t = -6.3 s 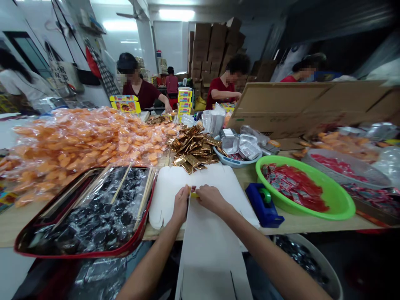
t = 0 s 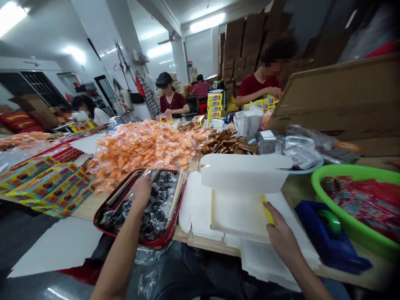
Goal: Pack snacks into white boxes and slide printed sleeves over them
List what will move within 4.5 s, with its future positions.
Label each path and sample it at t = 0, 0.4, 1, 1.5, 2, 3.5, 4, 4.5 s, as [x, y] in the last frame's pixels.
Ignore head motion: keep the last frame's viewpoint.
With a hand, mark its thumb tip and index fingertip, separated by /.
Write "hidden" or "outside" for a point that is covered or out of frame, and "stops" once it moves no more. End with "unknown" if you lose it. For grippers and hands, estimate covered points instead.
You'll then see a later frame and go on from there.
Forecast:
white cardboard box with colorful printed outside: [241, 208] [239, 208] [245, 211] stops
wooden sticks in clear wrapper: [148, 177] [242, 216] [245, 218] stops
small foil tray: hidden hidden [304, 154] [300, 153] [300, 152] [258, 215] stops
black round item in clear wrapper: hidden hidden hidden hidden hidden hidden [148, 191] [148, 177]
left hand: [151, 179]/[149, 181] [223, 199]/[225, 202] [228, 211]/[232, 206] [222, 213]/[225, 211] [225, 213]/[230, 212] [157, 192]/[158, 189] [154, 192]/[151, 186] [152, 181]/[151, 182]
right hand: [267, 224]/[262, 203] [267, 223]/[265, 202] [303, 162]/[300, 165] [293, 160]/[294, 161] [307, 153]/[303, 156] unknown

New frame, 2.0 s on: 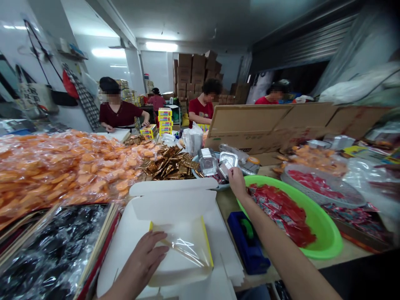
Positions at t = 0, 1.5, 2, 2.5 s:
small foil tray: [226, 169] [189, 253] stops
black round item in clear wrapper: hidden hidden [41, 252] [39, 230]
left hand: [160, 255]/[166, 251] [53, 255]/[58, 246] [52, 252]/[51, 240] [47, 234]/[46, 237]

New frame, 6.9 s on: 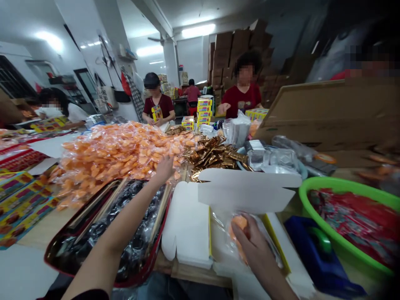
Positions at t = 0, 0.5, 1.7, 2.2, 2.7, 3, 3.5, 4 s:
small foil tray: [261, 238] [253, 236] [257, 241] [254, 237] [256, 241] [257, 241] stops
orange snack in clear packet: [238, 231] [225, 231] stops
orange snack in clear packet: hidden [176, 163] [223, 222] stops
gold foil sachet: hidden hidden hidden hidden hidden [231, 223] [257, 241] [257, 241]
left hand: [176, 169]/[174, 160] [185, 170]/[183, 167] [213, 229]/[221, 225] unknown
right hand: [235, 221]/[235, 214] [264, 235]/[259, 226] [260, 243]/[263, 241] [260, 243]/[259, 234] [265, 242]/[261, 227] [272, 246]/[266, 224] [291, 225]/[300, 212] [283, 213]/[276, 210]

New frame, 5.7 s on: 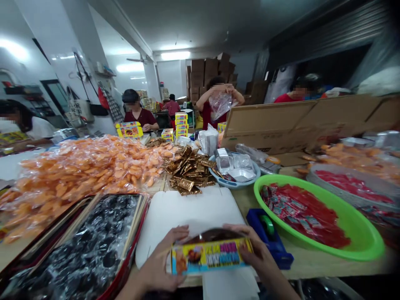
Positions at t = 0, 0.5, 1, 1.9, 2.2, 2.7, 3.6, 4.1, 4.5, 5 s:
white cardboard box with colorful printed outside: [211, 253] [207, 228] [205, 229] [207, 228] [208, 228] [209, 229] [208, 231] [208, 228] [208, 227] [211, 225]
left hand: [183, 275]/[188, 236] [183, 232]/[183, 219] [183, 232]/[183, 219] [172, 209]/[169, 223] [174, 211]/[172, 230] [175, 223]/[174, 224] [173, 234]/[183, 221] [174, 241]/[187, 238] [186, 244]/[188, 240] [197, 237]/[211, 229]
right hand: [239, 246]/[232, 233] [236, 208]/[233, 212] [238, 208]/[227, 201] [231, 231]/[229, 213] [231, 231]/[228, 213] [228, 229]/[231, 218] [231, 235]/[224, 217] [230, 229]/[225, 219] [230, 220]/[224, 219] [230, 214]/[228, 200]

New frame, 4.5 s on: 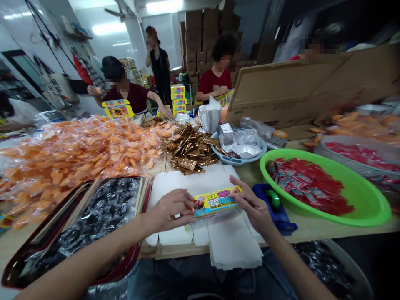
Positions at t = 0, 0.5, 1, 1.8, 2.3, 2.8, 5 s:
white cardboard box with colorful printed outside: [214, 204] [219, 204] [225, 206] [225, 205] [224, 208] [223, 205] outside
strip of clear tape: hidden hidden hidden [291, 231] [285, 238] [221, 207] hidden
left hand: [194, 225]/[196, 221] [205, 216]/[219, 208] [208, 215]/[218, 205] [208, 214]/[219, 204] [208, 211]/[217, 201] [211, 216]/[216, 205] unknown
right hand: [238, 199]/[232, 198] [239, 193]/[236, 179] [280, 207]/[274, 199] [301, 229]/[299, 232] [285, 237]/[283, 239] [225, 205]/[237, 209] unknown

